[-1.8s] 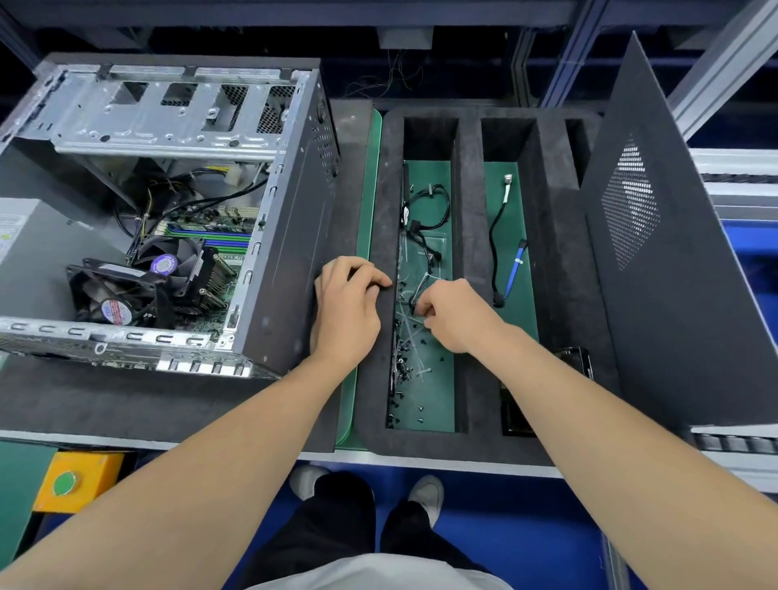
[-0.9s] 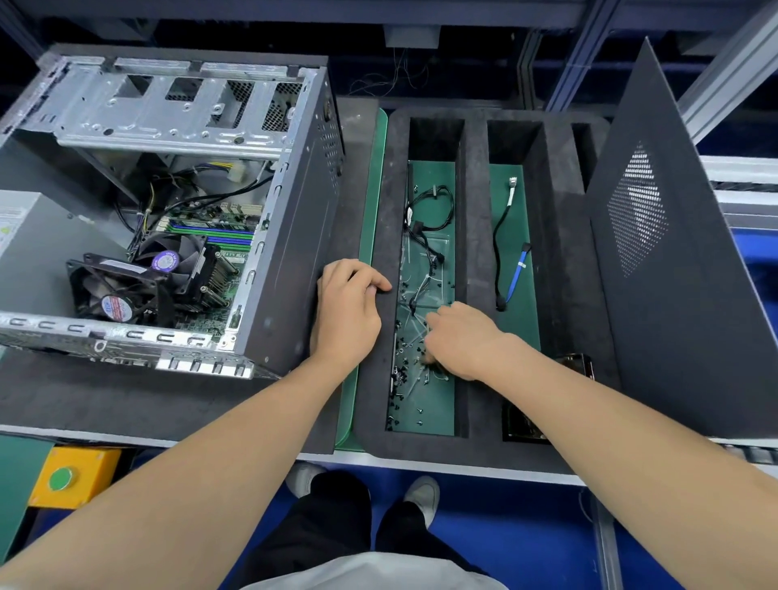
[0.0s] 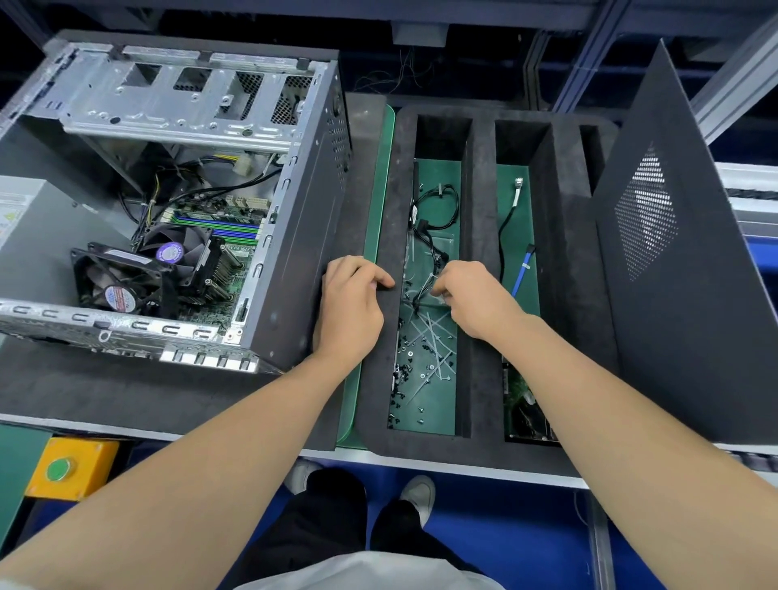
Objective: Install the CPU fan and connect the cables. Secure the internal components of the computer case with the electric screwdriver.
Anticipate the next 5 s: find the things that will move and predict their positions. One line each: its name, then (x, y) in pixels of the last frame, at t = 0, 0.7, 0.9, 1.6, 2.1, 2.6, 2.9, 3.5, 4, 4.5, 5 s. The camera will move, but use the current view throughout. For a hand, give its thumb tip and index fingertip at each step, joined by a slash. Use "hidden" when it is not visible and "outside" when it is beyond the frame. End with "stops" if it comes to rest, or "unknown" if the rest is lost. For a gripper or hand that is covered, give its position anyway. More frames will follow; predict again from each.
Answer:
small black screw: hidden hidden hidden (415, 250) (441, 196) (239, 98) outside hidden hidden outside outside
left hand: (361, 288)/(385, 288) (362, 290)/(386, 288) (362, 289)/(386, 288) (378, 283)/(387, 276) (441, 196)/(454, 207) (223, 97)/(262, 110) outside outside outside outside outside
right hand: (461, 298)/(440, 294) (433, 295)/(428, 289) (418, 277)/(423, 273) (421, 247)/(425, 270) (452, 192)/(441, 208) (244, 113)/(232, 141) outside outside outside outside outside

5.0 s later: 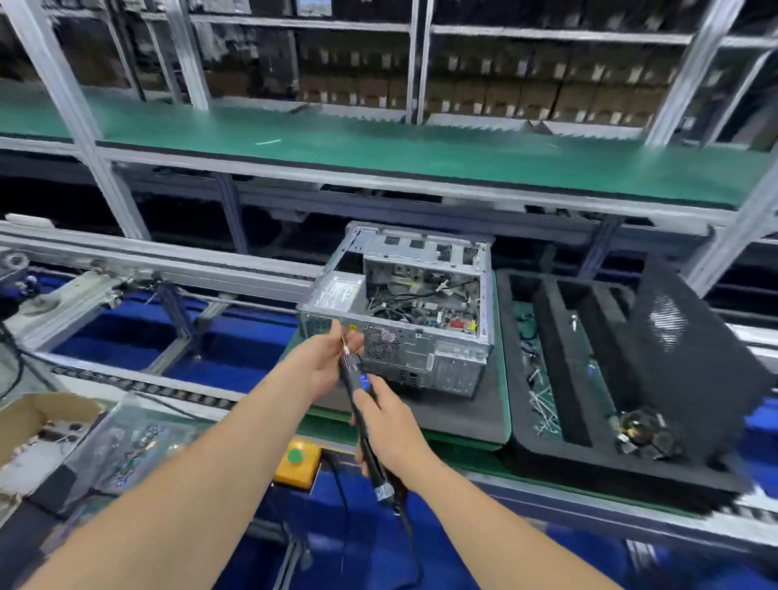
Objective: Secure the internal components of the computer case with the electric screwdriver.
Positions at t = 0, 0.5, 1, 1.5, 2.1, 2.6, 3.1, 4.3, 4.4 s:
black electric screwdriver: (367, 428) (433, 428) (419, 427) (391, 426) (392, 435) (395, 432) (391, 440) (381, 435) (381, 434)
small black screw: (340, 333) (398, 345) (389, 343) (381, 344) (396, 351) (396, 339) (395, 344) (388, 344) (388, 344)
left hand: (340, 325)/(353, 338) (400, 334)/(412, 346) (390, 334)/(403, 344) (383, 337)/(393, 346) (404, 351)/(407, 353) (400, 285)/(404, 288) (404, 318)/(406, 329) (399, 318)/(372, 322) (398, 318)/(372, 319)
right hand: (357, 391)/(349, 386) (423, 403)/(421, 398) (409, 395)/(402, 397) (383, 388)/(370, 389) (366, 408)/(373, 395) (362, 426)/(382, 386) (359, 428)/(379, 389) (347, 423)/(369, 385) (347, 424)/(369, 386)

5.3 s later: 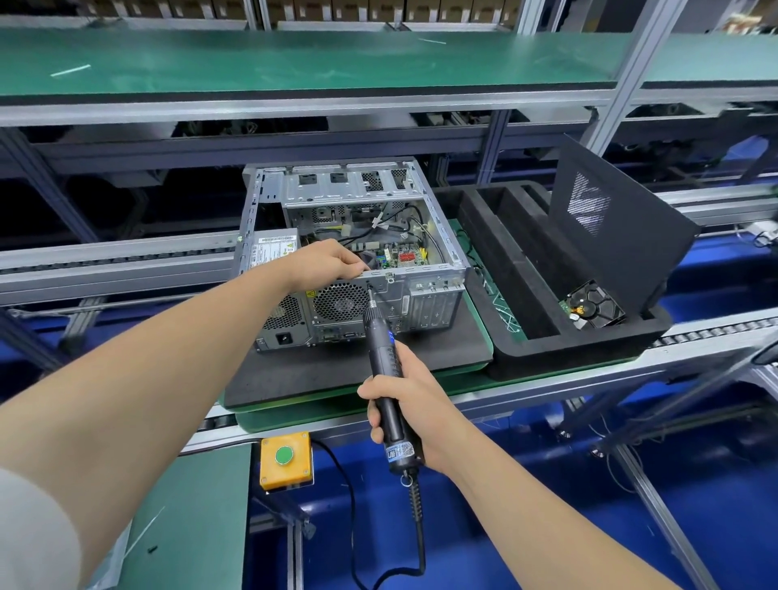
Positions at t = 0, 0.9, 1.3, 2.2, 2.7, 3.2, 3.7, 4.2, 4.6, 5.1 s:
black electric screwdriver: (389, 389) (386, 384) (389, 384) (389, 376) (406, 397) (407, 391) (394, 385) stops
small black screw: (370, 290) (367, 285) (368, 285) (368, 282) (383, 300) (379, 292) (371, 284) stops
left hand: (364, 267)/(339, 284) (365, 268)/(363, 294) (366, 268)/(347, 289) (364, 269)/(371, 272) (370, 285)/(364, 269) (369, 284)/(361, 275) (371, 281)/(370, 271) (367, 280)/(368, 273) (363, 282)/(368, 275) (373, 276)/(364, 283)
right hand: (356, 395)/(361, 344) (355, 392)/(359, 347) (353, 394)/(358, 344) (351, 384)/(360, 339) (371, 397)/(376, 367) (373, 391)/(375, 355) (362, 386)/(366, 341) stops

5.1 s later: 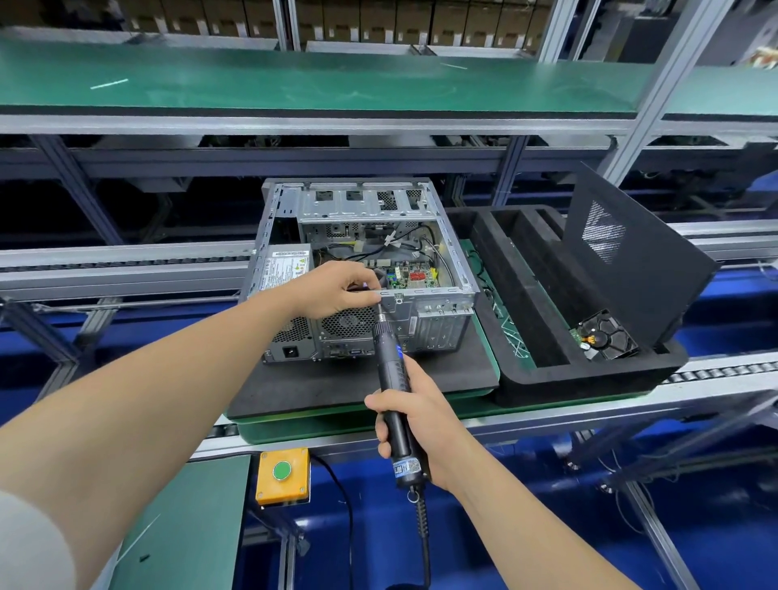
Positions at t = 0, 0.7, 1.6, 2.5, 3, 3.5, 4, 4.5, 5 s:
left hand: (381, 297)/(372, 303) (380, 297)/(372, 301) (379, 296)/(373, 301) (365, 280)/(369, 288) (364, 287)/(376, 296) (360, 286)/(376, 293) stops
right hand: (363, 405)/(370, 358) (359, 411)/(370, 357) (353, 409)/(362, 364) (358, 405)/(364, 366) (353, 408)/(362, 362) (350, 413)/(364, 359) stops

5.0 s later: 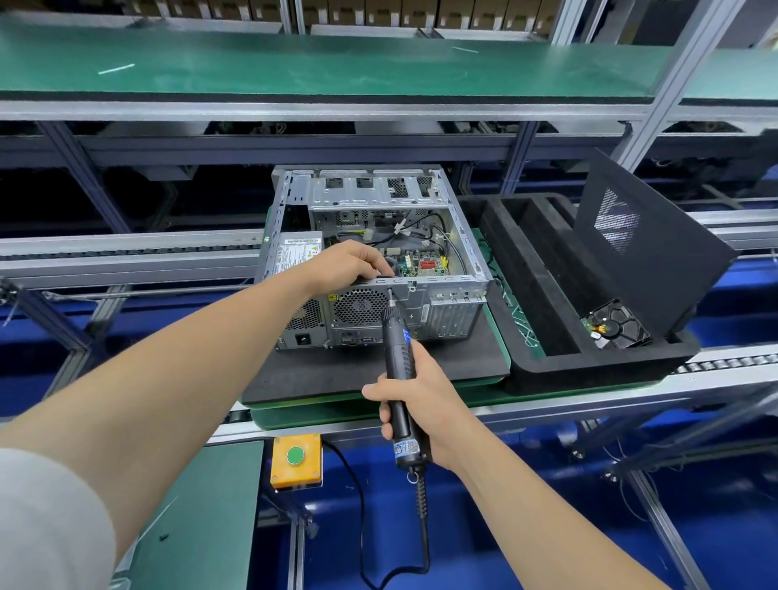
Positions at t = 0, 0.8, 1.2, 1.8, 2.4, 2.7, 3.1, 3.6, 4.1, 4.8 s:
black electric screwdriver: (401, 387) (400, 386) (403, 387) (399, 389) (401, 391) (401, 399) (407, 410) (340, 415) (180, 581) (188, 575)
left hand: (369, 274)/(386, 282) (369, 275)/(389, 280) (376, 273)/(391, 282) (376, 272)/(389, 274) (381, 273)/(391, 281) (383, 275)/(389, 283) (383, 271)/(388, 280) (253, 312)/(250, 307) (177, 546)/(165, 573) (135, 570)/(146, 545)
right hand: (362, 395)/(378, 345) (363, 394)/(376, 345) (365, 395)/(380, 344) (360, 397)/(384, 338) (363, 397)/(383, 341) (365, 408)/(383, 352) (369, 420)/(384, 367) (312, 416)/(314, 369) (168, 583)/(171, 545) (178, 585)/(207, 537)

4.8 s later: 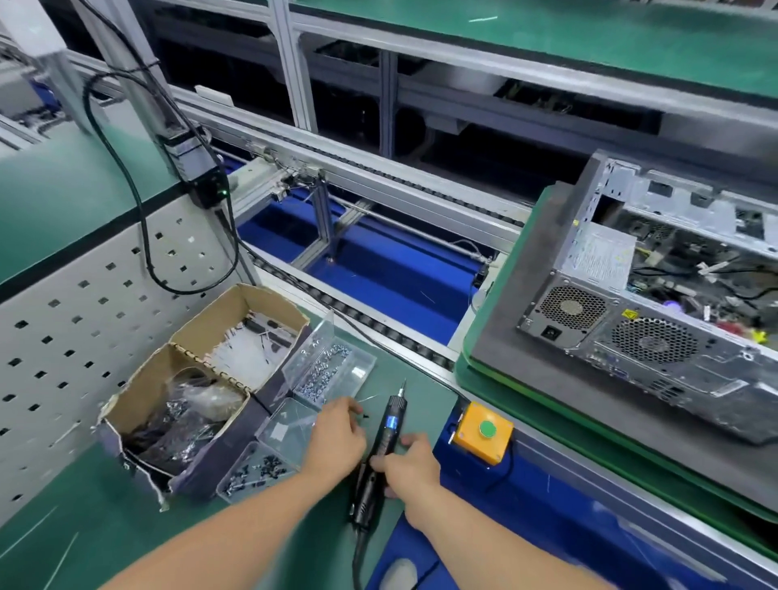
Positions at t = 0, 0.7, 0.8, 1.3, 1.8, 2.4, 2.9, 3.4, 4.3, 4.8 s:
black electric screwdriver: (379, 460) (383, 463) (385, 464) (405, 461) (499, 450) (607, 485) (658, 506) (652, 476) (632, 434) (635, 434)
small black screw: (363, 416) (365, 414) (374, 409) (424, 381) (481, 350) (571, 365) (645, 370) (664, 353) (660, 323) (662, 322)
left hand: (351, 428)/(362, 416) (359, 414)/(359, 415) (361, 418)/(360, 419) (390, 407)/(385, 396) (484, 348)/(483, 344) (589, 369)/(580, 366) (648, 367)/(636, 379) (654, 291)/(631, 299) (649, 294)/(658, 309) (651, 293)/(658, 310)
right hand: (373, 463)/(398, 442) (374, 456)/(400, 450) (372, 449)/(400, 449) (401, 437)/(411, 446) (494, 438)/(494, 426) (595, 475)/(600, 459) (623, 515)/(633, 446) (618, 487)/(627, 422) (587, 440)/(621, 383) (587, 438)/(630, 381)

